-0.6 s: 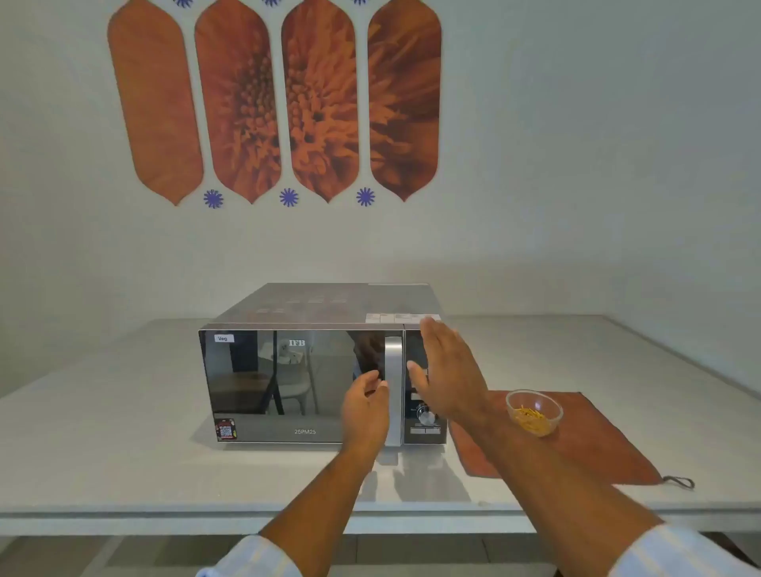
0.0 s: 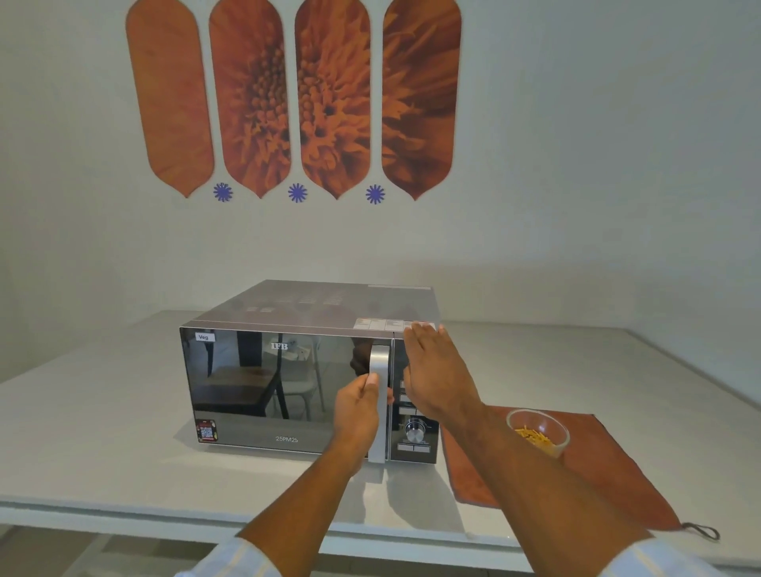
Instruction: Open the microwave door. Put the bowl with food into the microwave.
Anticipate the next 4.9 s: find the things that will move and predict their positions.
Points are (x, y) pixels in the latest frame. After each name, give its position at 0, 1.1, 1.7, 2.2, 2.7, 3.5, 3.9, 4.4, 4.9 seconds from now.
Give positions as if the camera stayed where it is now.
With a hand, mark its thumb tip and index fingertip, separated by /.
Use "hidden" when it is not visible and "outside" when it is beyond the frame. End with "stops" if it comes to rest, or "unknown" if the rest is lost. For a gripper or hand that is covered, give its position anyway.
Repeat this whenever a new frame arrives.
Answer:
microwave door: (289, 395) (273, 428) (216, 469) (119, 495) (91, 485) (108, 457) stops
glass bowl with yellow food: (537, 433) (537, 433) (537, 433) (537, 433) (537, 433) (537, 433) (541, 430) (537, 434) (516, 436)
left hand: (373, 373)/(390, 385) (279, 388)/(278, 374) (308, 373)/(231, 353) (241, 405)/(147, 367) (204, 386)/(115, 361) (494, 365)/(485, 343) (511, 396)/(508, 396) (510, 414)/(529, 422) (478, 411)/(490, 415)
right hand: (408, 362)/(409, 325) (401, 367)/(404, 328) (396, 372)/(405, 331) (396, 374)/(407, 330) (398, 373)/(409, 333) (554, 366)/(573, 347) (565, 408)/(572, 402) (553, 425)/(550, 416) (539, 424)/(535, 414)

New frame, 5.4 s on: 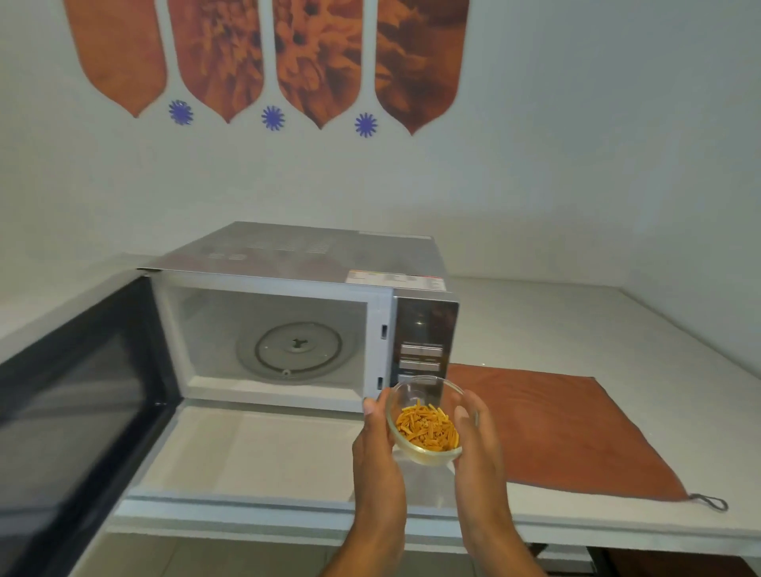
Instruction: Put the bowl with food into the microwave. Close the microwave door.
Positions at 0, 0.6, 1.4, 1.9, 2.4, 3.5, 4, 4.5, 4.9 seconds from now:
microwave door: (74, 422) (74, 422) (74, 422) (74, 422) (74, 422) outside (64, 507) (227, 412) (253, 374)
glass bowl with yellow food: (427, 421) (296, 360) (289, 330) (290, 331) (280, 338) (280, 338) (280, 338) hidden hidden
left hand: (372, 400)/(409, 389) (238, 329)/(273, 334) (252, 297)/(274, 312) (251, 300)/(271, 313) (237, 323)/(252, 319) (22, 415)/outside (89, 419)/(71, 443) (276, 345)/(282, 310) (329, 320)/(321, 284)
right hand: (460, 406)/(455, 384) (323, 347)/(332, 335) (312, 311)/(310, 315) (313, 311)/(316, 313) (310, 320)/(330, 301) (382, 325)/(410, 312) (386, 319)/(402, 305) (394, 307)/(396, 300) (387, 309)/(400, 296)

